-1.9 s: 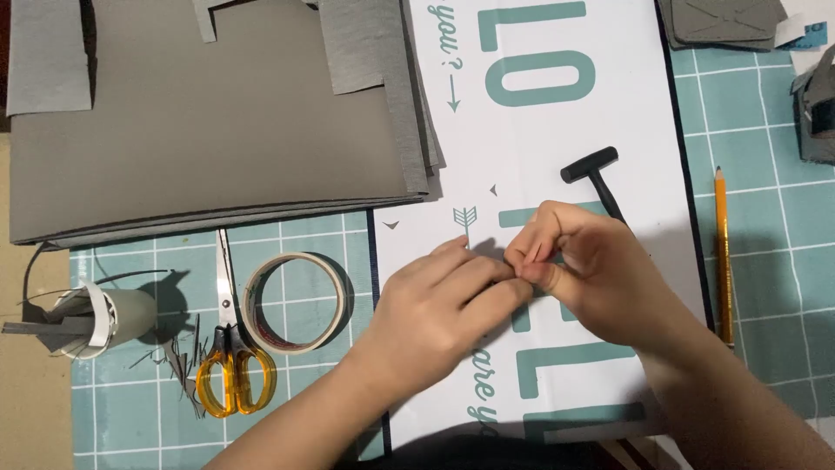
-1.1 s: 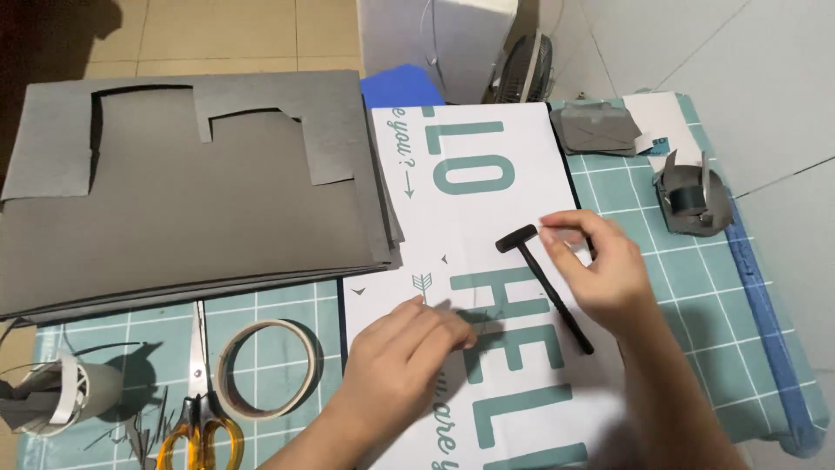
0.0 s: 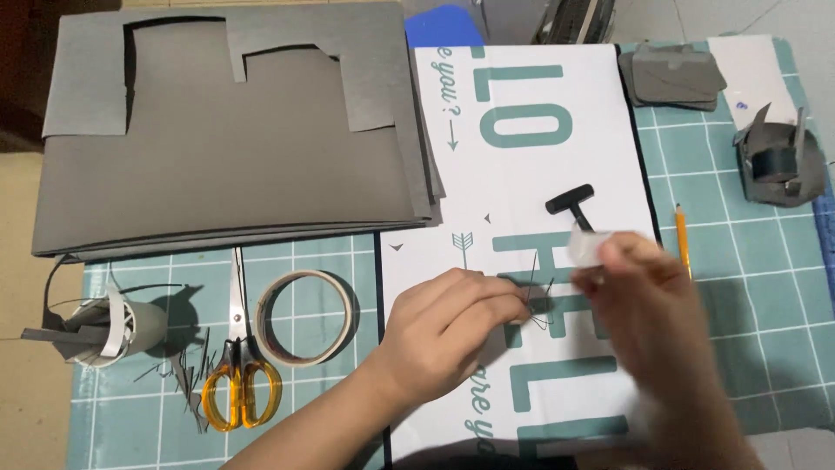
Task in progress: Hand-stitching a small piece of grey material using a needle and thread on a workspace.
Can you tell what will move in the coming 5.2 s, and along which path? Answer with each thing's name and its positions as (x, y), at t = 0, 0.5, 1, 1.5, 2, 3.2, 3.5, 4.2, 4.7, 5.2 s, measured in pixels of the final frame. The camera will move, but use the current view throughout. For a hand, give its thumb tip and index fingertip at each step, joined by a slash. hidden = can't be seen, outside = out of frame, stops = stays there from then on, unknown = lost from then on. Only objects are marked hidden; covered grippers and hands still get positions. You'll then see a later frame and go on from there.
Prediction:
sewing needle with dark thread: (532, 274) (543, 307) (554, 294) (562, 295) (562, 293) (563, 279) (550, 266) (552, 337) (533, 305) (555, 183)
small white and teal scrap: (588, 247) (546, 276) (575, 274) (576, 255) (578, 256) (583, 234) (580, 226) (743, 106) stops
left hand: (501, 302)/(521, 309) (513, 299)/(530, 309) (525, 317)/(536, 317) (538, 310)/(544, 325) (538, 306)/(544, 320) (546, 302)/(535, 300) (520, 306)/(540, 316) (526, 323)/(536, 329) (518, 321)/(535, 320) (521, 296)/(515, 277)
right hand: (604, 254)/(593, 264) (573, 284)/(560, 283) (574, 295)/(581, 273) (589, 263)/(578, 275) (593, 261)/(591, 283) (592, 253)/(571, 276) (579, 243)/(570, 243) (771, 89)/(797, 93) (541, 292)/(525, 296) (547, 222)/(540, 229)

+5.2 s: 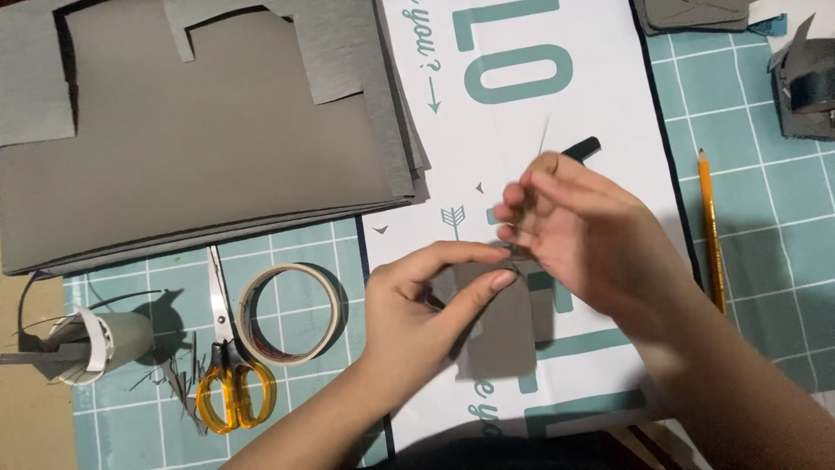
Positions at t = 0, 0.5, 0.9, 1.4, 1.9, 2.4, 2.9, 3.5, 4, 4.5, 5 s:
small grey leather piece with wavy edge: (493, 320) (489, 318) (492, 325) (487, 316) (468, 253) (487, 305) (472, 290) (470, 285) (474, 245) (447, 250) (451, 264)
sewing needle with dark thread: (541, 141) (600, 99) (640, 84) (651, 76) (644, 109) (637, 146) (511, 235) (497, 238) (499, 241) (512, 285) (520, 330)
left hand: (507, 279)/(500, 256) (505, 277)/(498, 254) (505, 285)/(497, 258) (505, 284)/(496, 250) (482, 303)/(484, 310) (501, 302)/(487, 294) (458, 246)/(461, 230) (460, 247)/(462, 233) (453, 261)/(472, 251) (433, 289)/(454, 273) (475, 327)/(478, 338)
right hand: (535, 189)/(528, 197) (590, 137)/(608, 155) (633, 118)/(639, 132) (646, 112)/(655, 131) (585, 206)/(568, 233) (642, 158)/(616, 182) (528, 244)/(540, 227) (513, 249)/(531, 240) (496, 250)/(507, 245) (525, 265)/(528, 265) (562, 315)/(534, 310)

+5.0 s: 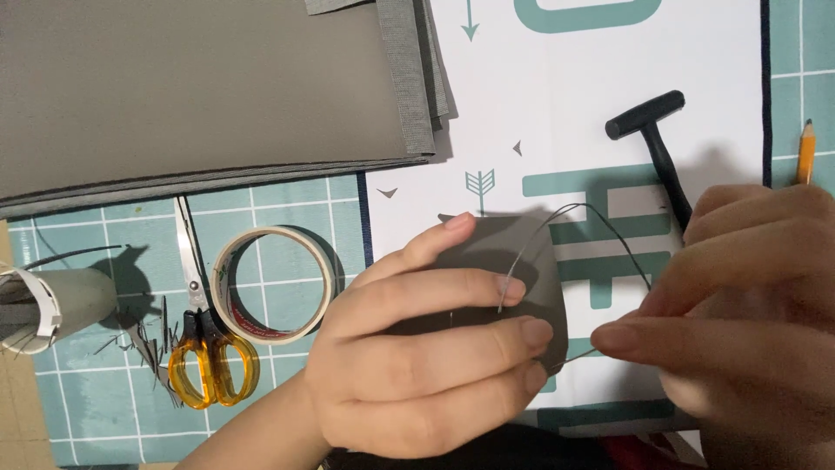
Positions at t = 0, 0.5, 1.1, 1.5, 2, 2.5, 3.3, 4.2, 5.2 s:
small grey leather piece with wavy edge: (502, 268) (499, 268) (504, 269) (507, 270) (547, 318) (503, 381) (515, 341) (493, 238) (556, 280)
sewing needle with dark thread: (578, 355) (577, 355) (583, 354) (585, 354) (593, 340) (563, 284) (544, 242) (700, 321) hidden
left hand: (532, 364)/(535, 382) (538, 366)/(532, 382) (535, 367)/(537, 379) (541, 365)/(541, 380) (495, 368)/(555, 335) (539, 297)/(525, 286) (528, 255)/(525, 247) (457, 196)/(454, 202) (542, 263)/(551, 243)
right hand: (640, 343)/(603, 333) (627, 302)/(603, 337) (634, 304)/(610, 336) (639, 299)/(612, 338) (649, 307)/(616, 319) (585, 251)/(582, 265) (558, 249)/(551, 225) outside (517, 382)/(527, 394)

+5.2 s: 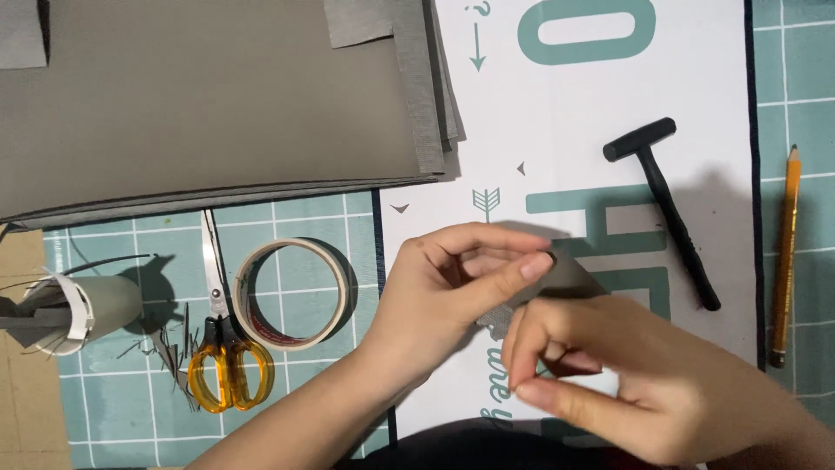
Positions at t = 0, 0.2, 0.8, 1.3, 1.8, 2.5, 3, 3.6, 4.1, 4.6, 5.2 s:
small grey leather piece with wavy edge: (555, 285) (558, 295) (531, 297) (542, 297) (545, 297) (531, 267) (545, 294) (544, 304) (546, 304) (560, 263) (548, 238)
sewing needle with dark thread: hidden hidden (541, 327) (556, 265) (561, 257) (601, 313) (566, 266) (560, 259) (564, 261) (561, 273) (557, 265)
left hand: (542, 268)/(550, 251) (551, 287)/(555, 276) (526, 261)/(530, 245) (523, 266)/(515, 250) (526, 268)/(517, 250) (558, 346)/(558, 360) (523, 263)/(517, 247) (526, 265)/(525, 250) (528, 269)/(525, 252) (537, 307)/(543, 281) (524, 311)/(544, 276)
right hand: (519, 380)/(528, 392) (515, 400)/(523, 412) (572, 356)/(553, 351) (568, 271)/(584, 263) (576, 264)/(585, 257) (600, 284)/(613, 301) (576, 273)/(597, 269) (574, 274)/(585, 262) (576, 272)/(584, 261) (559, 277)/(585, 274) (568, 283)/(574, 273)

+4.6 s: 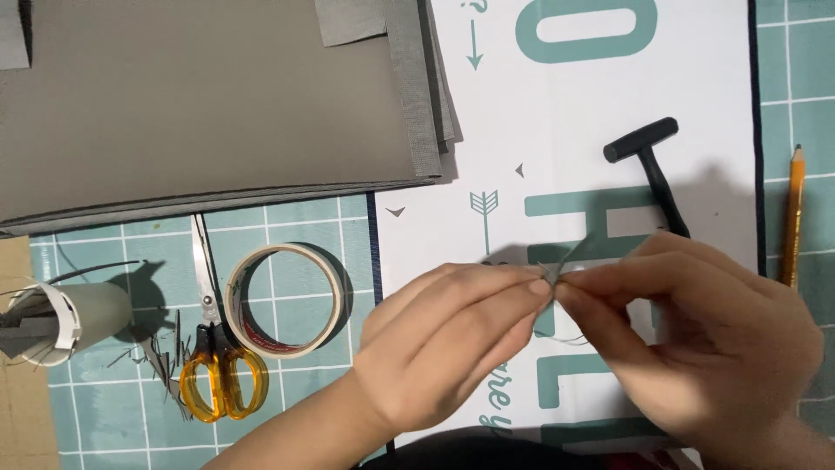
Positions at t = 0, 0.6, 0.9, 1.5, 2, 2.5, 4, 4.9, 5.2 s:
small grey leather piece with wavy edge: (555, 272) (541, 247) (555, 283) (576, 336) (609, 380) (582, 372) (510, 309) (526, 339) (542, 304)
sewing needle with dark thread: (556, 279) (552, 271) (563, 287) (569, 291) (655, 175) (743, 143) (565, 218) (623, 309) (652, 355)
left hand: (531, 318)/(537, 290) (516, 324)/(538, 286) (525, 326)/(550, 299) (549, 307)/(560, 283) (562, 319)/(568, 305) (537, 298)/(548, 283) (531, 266)/(521, 225) (535, 301)/(535, 260) (513, 324)/(546, 365)
right hand: (554, 283)/(581, 281) (563, 289)/(570, 279) (574, 268)/(578, 262) (583, 254)/(586, 268) (643, 167)/(659, 157) (705, 166)/(751, 139) (575, 220)/(544, 239) (693, 223)/(650, 163) (649, 296)/(645, 323)

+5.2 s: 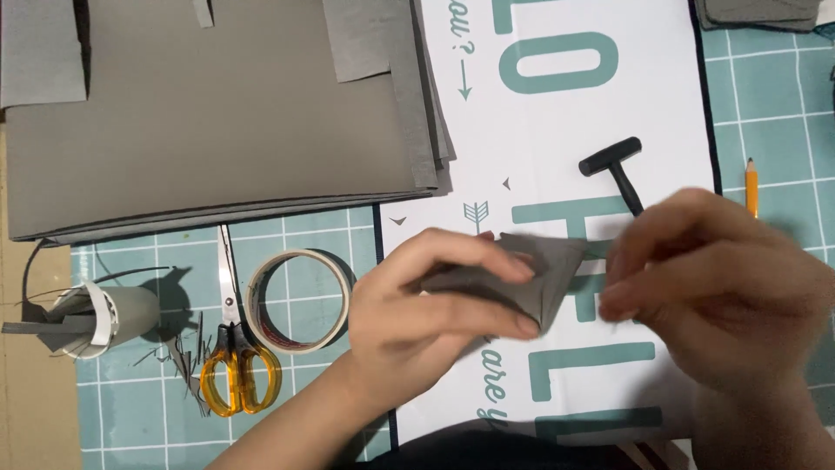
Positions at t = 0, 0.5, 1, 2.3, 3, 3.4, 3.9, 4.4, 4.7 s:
small grey leather piece with wavy edge: (522, 278) (523, 282) (548, 363) (542, 324) (518, 264) (515, 257) (522, 275) (527, 280) (531, 282)
sewing needle with dark thread: (616, 324) (573, 336) (584, 269) (544, 270) (546, 299) (543, 302) (568, 343) stops
left hand: (499, 295)/(526, 327) (523, 339)/(533, 349) (537, 303)/(548, 285) (523, 281)/(505, 269) (501, 306)/(515, 291) (483, 302)/(499, 288) (521, 325)/(519, 338) (516, 342)/(523, 353) (519, 346)/(525, 357)
right hand: (611, 276)/(609, 298) (618, 273)/(588, 314) (607, 256)/(615, 257) (548, 288)/(571, 278) (538, 306)/(569, 295) (548, 315)/(571, 306) (607, 298)/(590, 325) (601, 307)/(581, 326) (611, 300)/(581, 333)

